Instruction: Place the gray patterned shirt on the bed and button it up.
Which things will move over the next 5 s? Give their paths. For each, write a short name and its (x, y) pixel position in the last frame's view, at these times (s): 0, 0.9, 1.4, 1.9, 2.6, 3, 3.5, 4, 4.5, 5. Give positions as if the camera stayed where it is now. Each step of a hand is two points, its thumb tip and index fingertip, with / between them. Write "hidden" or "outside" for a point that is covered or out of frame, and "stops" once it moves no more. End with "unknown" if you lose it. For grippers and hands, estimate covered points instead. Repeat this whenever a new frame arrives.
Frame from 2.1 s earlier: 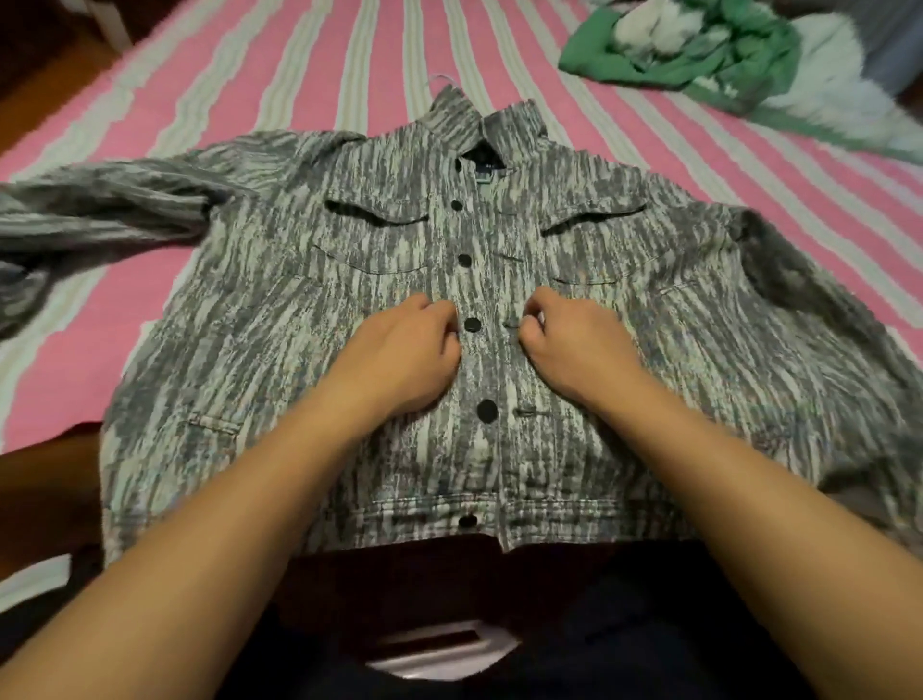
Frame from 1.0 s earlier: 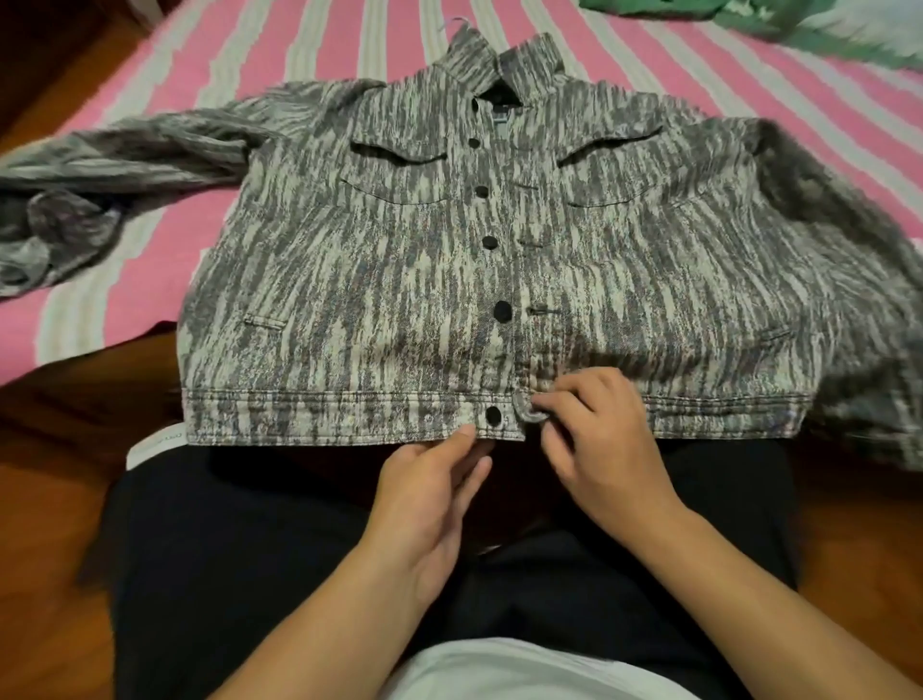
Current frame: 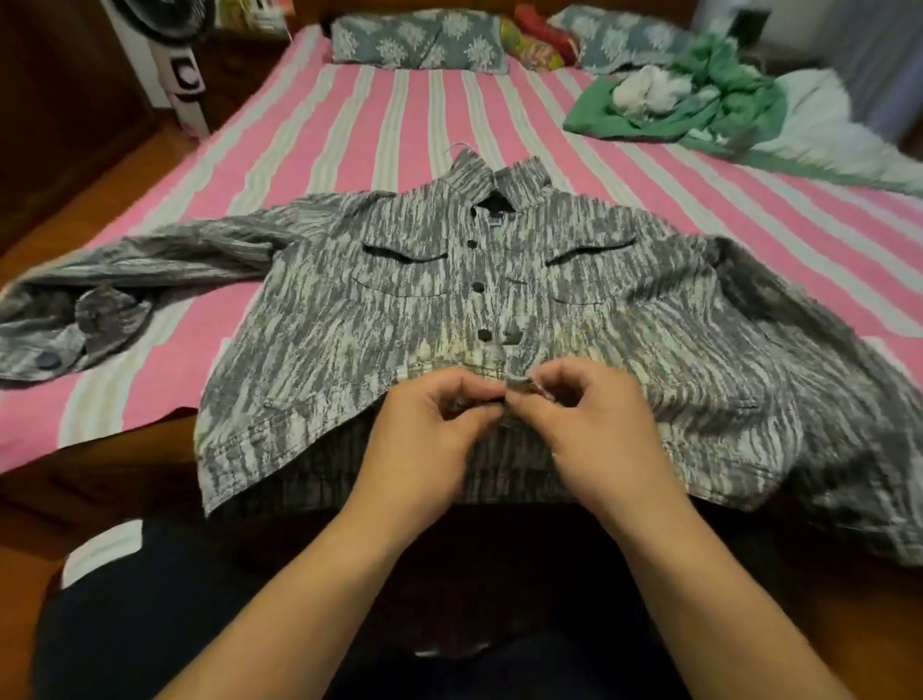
left hand: (497, 410)/(506, 393) (528, 496)/(532, 479) (516, 497)/(511, 487) (511, 471)/(507, 485) (499, 480)/(481, 462) (504, 485)/(490, 459) (515, 483)/(489, 440) (518, 480)/(497, 448) (523, 481)/(508, 444) (518, 472)/(499, 446)
right hand: (507, 392)/(521, 404) (526, 459)/(530, 483) (538, 511)/(517, 483) (534, 483)/(518, 473) (534, 452)/(507, 438) (528, 499)/(537, 470) (531, 487)/(532, 489) (526, 459)/(531, 459) (515, 451)/(520, 444) (536, 469)/(522, 445)

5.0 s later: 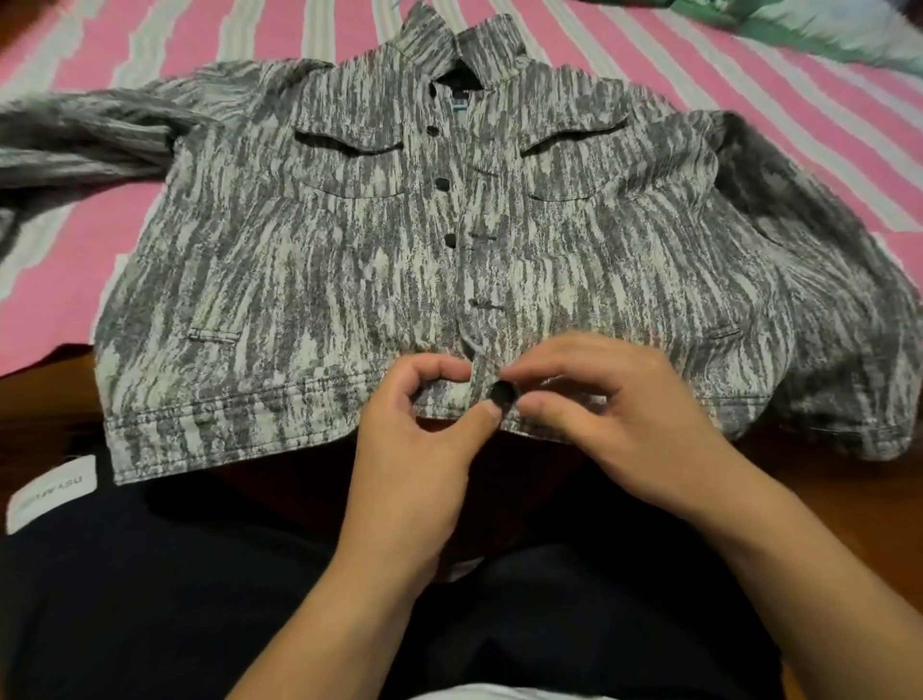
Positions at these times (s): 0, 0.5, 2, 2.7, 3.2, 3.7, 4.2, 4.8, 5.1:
gray patterned shirt: (461, 245) (456, 243) (468, 232) (462, 228) (463, 226) (457, 226) stops
left hand: (498, 401)/(474, 372) (455, 439)/(457, 420) (474, 323)/(466, 309) (463, 312)/(466, 317) (464, 305)/(470, 312) (460, 314)/(467, 317) (470, 286)/(451, 305) (466, 299)/(468, 293) (484, 319)/(476, 298)
right hand: (519, 396)/(502, 369) (508, 406)/(487, 382) (506, 239)/(501, 252) (486, 324)/(485, 305) (469, 332)/(493, 319) (475, 316)/(482, 304) (484, 317)/(468, 305) (474, 326)/(485, 313) (481, 325)/(488, 318)

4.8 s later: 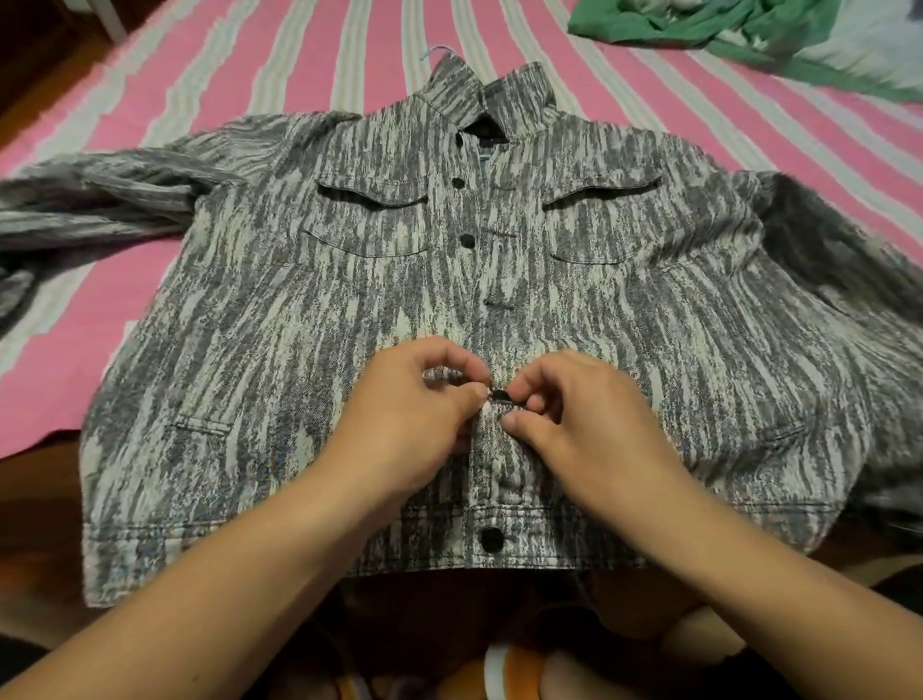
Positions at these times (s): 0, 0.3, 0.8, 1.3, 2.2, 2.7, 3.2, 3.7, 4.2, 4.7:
left hand: (491, 386)/(493, 381) (511, 410)/(503, 387) (489, 408)/(463, 398) (489, 415)/(465, 406) (485, 426)/(471, 422) (410, 298)/(408, 309) (488, 291)/(513, 277) (486, 311)/(489, 296) (470, 308)/(474, 313) (466, 305)/(479, 308)
right hand: (499, 415)/(512, 403) (508, 416)/(515, 406) (527, 394)/(514, 385) (530, 392)/(498, 376) (498, 396)/(487, 385) (478, 414)/(495, 410) (511, 268)/(511, 283) (506, 290)/(525, 296) (503, 289)/(500, 291) (450, 287)/(489, 301)

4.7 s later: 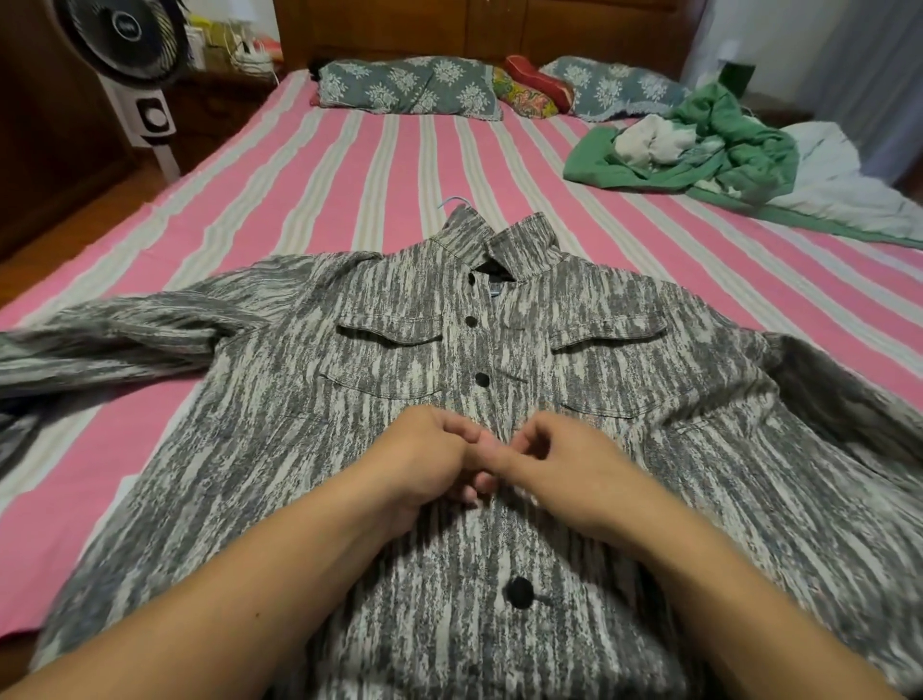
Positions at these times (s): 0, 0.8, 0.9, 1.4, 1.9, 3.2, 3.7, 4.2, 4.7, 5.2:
gray patterned shirt: (499, 455) (506, 455) (508, 456) (495, 461) (496, 457) (494, 464) (489, 462) (493, 468) (474, 465) (493, 454)
left hand: (481, 462)/(495, 465) (499, 463)/(509, 455) (501, 463)/(509, 457) (493, 433)/(490, 453) (487, 432)/(483, 445) (481, 475)/(459, 455) (479, 479)/(458, 462) (488, 474)/(470, 461) (435, 444)/(441, 444) (451, 366)/(456, 377)
right hand: (468, 455)/(506, 463) (521, 473)/(525, 476) (514, 472)/(522, 478) (496, 485)/(474, 489) (509, 459)/(496, 442) (521, 460)/(498, 440) (521, 448)/(503, 439) (501, 462)/(510, 466) (484, 469)/(489, 462) (454, 406)/(495, 382)

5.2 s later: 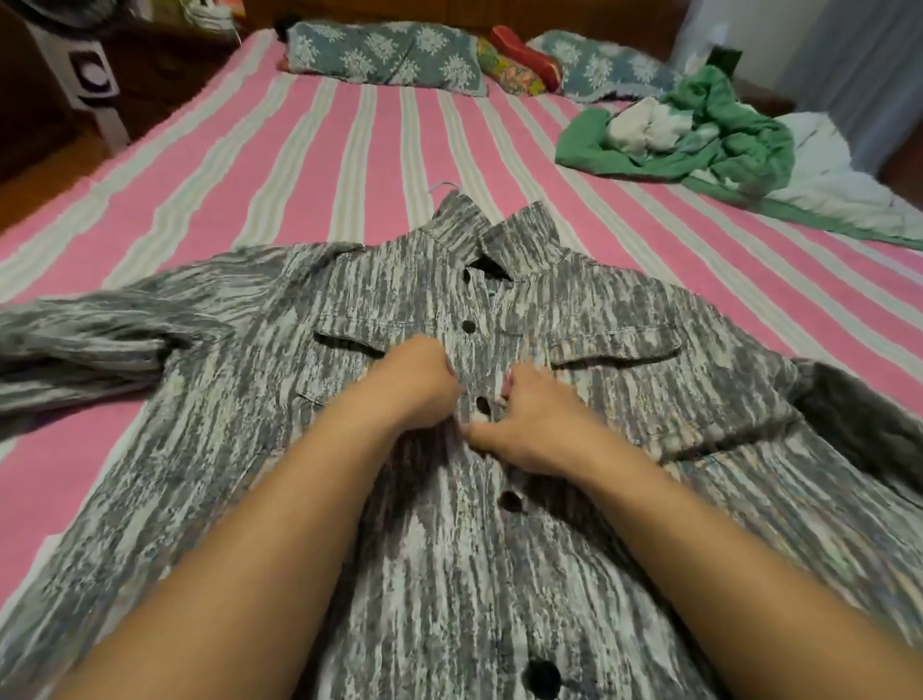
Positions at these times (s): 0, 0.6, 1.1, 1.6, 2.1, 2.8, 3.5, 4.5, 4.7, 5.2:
left hand: (449, 382)/(455, 394) (473, 408)/(484, 402) (478, 405)/(482, 394) (485, 399)/(490, 390) (465, 398)/(477, 391) (478, 393)/(469, 380) (479, 416)/(471, 386) (483, 412)/(462, 378) (478, 412)/(461, 381) (461, 399)/(468, 383)
right hand: (454, 431)/(498, 398) (520, 397)/(543, 407) (486, 383)/(501, 399) (501, 396)/(519, 395) (508, 401)/(491, 394) (508, 383)/(505, 384) (501, 398)/(503, 403) (487, 400)/(476, 385) (495, 403)/(475, 387) (483, 395)/(490, 400)

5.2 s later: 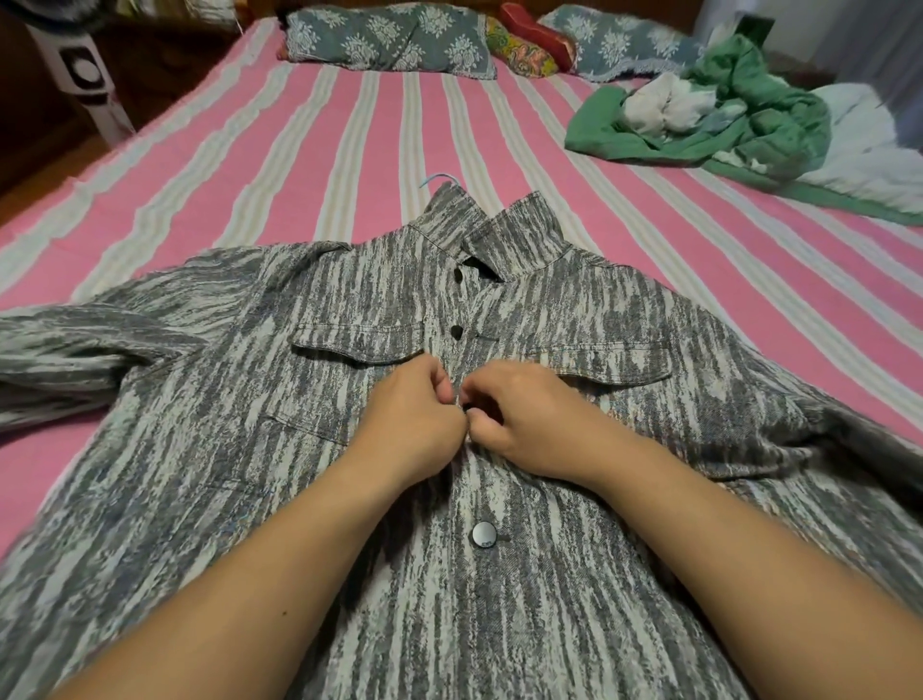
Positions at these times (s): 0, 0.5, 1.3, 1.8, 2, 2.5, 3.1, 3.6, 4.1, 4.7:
gray patterned shirt: (476, 508) (477, 504) (479, 489) (488, 457) (482, 462) (469, 473) stops
left hand: (442, 417)/(449, 400) (431, 370)/(445, 353) (588, 383)/(602, 328) (598, 344)/(593, 354) (596, 349)/(591, 359) (602, 351)/(593, 368) (592, 365)/(604, 369) (619, 388)/(613, 384) (627, 391)/(610, 385) (629, 395)/(607, 395)
right hand: (466, 413)/(474, 418) (477, 392)/(477, 352) (630, 349)/(630, 366) (614, 396)/(609, 376) (601, 386)/(599, 376) (613, 356)/(610, 365) (611, 358)/(616, 368) (636, 404)/(635, 401) (630, 408)/(626, 391) (651, 373)/(628, 364)

